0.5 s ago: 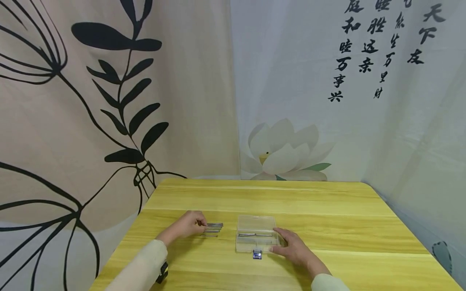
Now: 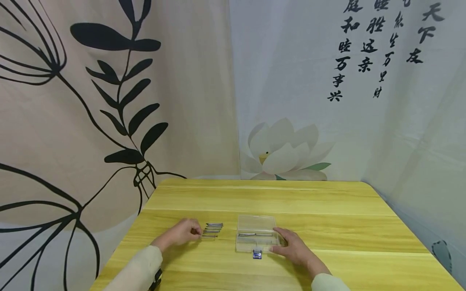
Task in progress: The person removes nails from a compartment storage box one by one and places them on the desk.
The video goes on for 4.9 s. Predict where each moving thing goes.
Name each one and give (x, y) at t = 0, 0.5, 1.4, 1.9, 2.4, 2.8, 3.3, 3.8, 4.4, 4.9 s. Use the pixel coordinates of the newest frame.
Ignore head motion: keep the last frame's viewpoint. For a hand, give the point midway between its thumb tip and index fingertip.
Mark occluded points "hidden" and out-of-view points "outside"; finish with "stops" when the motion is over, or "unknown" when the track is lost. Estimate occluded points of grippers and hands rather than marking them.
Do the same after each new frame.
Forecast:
left hand: (197, 237) (199, 237) (203, 229) (219, 225) (241, 226) (253, 230) (256, 233) stops

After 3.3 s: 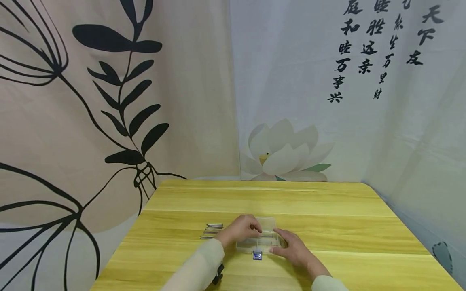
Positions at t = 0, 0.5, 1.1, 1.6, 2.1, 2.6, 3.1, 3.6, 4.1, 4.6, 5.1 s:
silver metal nail: hidden hidden (267, 237) (267, 237) (267, 237) (267, 237) (266, 237) (266, 237) (264, 234) (260, 228) (250, 220)
left hand: (257, 234) (257, 235) (257, 237) (257, 237) (257, 237) (257, 238) (257, 237) (256, 237) (253, 233) (250, 228) (240, 221)

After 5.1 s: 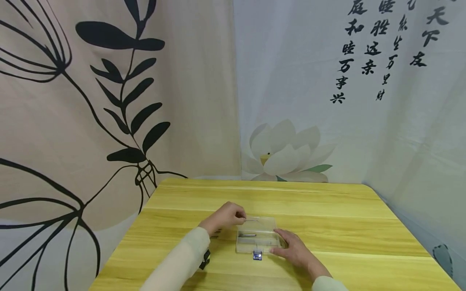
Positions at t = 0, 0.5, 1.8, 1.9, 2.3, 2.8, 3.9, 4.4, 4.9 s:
silver metal nail: (251, 220) (235, 217) (212, 229) (212, 230) (212, 231) (211, 233) (211, 233) hidden hidden
left hand: (241, 221) (225, 218) (202, 231) (202, 231) (203, 232) (202, 230) (220, 221) (238, 222) (253, 230)

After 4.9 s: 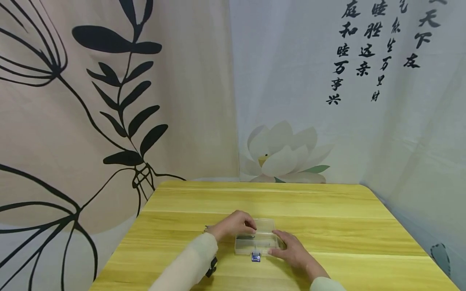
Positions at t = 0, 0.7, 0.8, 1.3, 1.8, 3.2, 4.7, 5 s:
silver metal nail: hidden hidden hidden (265, 239) (265, 239) (264, 240) (256, 227) (249, 221)
left hand: (251, 231) (253, 237) (253, 237) (254, 238) (254, 239) (254, 240) (245, 227) (240, 222)

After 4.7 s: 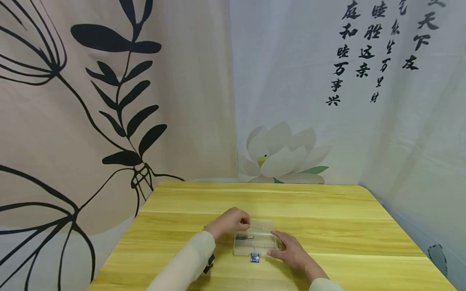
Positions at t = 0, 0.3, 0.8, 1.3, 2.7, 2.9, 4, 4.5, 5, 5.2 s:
silver metal nail: (256, 227) (249, 222) (240, 216) (228, 214) (206, 238) (206, 241) (205, 242) (205, 242) (205, 242) hidden
left hand: (244, 227) (239, 223) (230, 217) (219, 216) (197, 238) (197, 241) (197, 234) (210, 226) (229, 225) (235, 227)

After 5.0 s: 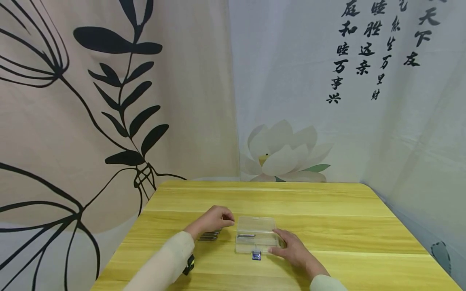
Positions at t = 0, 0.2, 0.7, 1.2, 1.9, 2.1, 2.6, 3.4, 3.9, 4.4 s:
left hand: (230, 223) (236, 225) (243, 228) (243, 233) (243, 236) stops

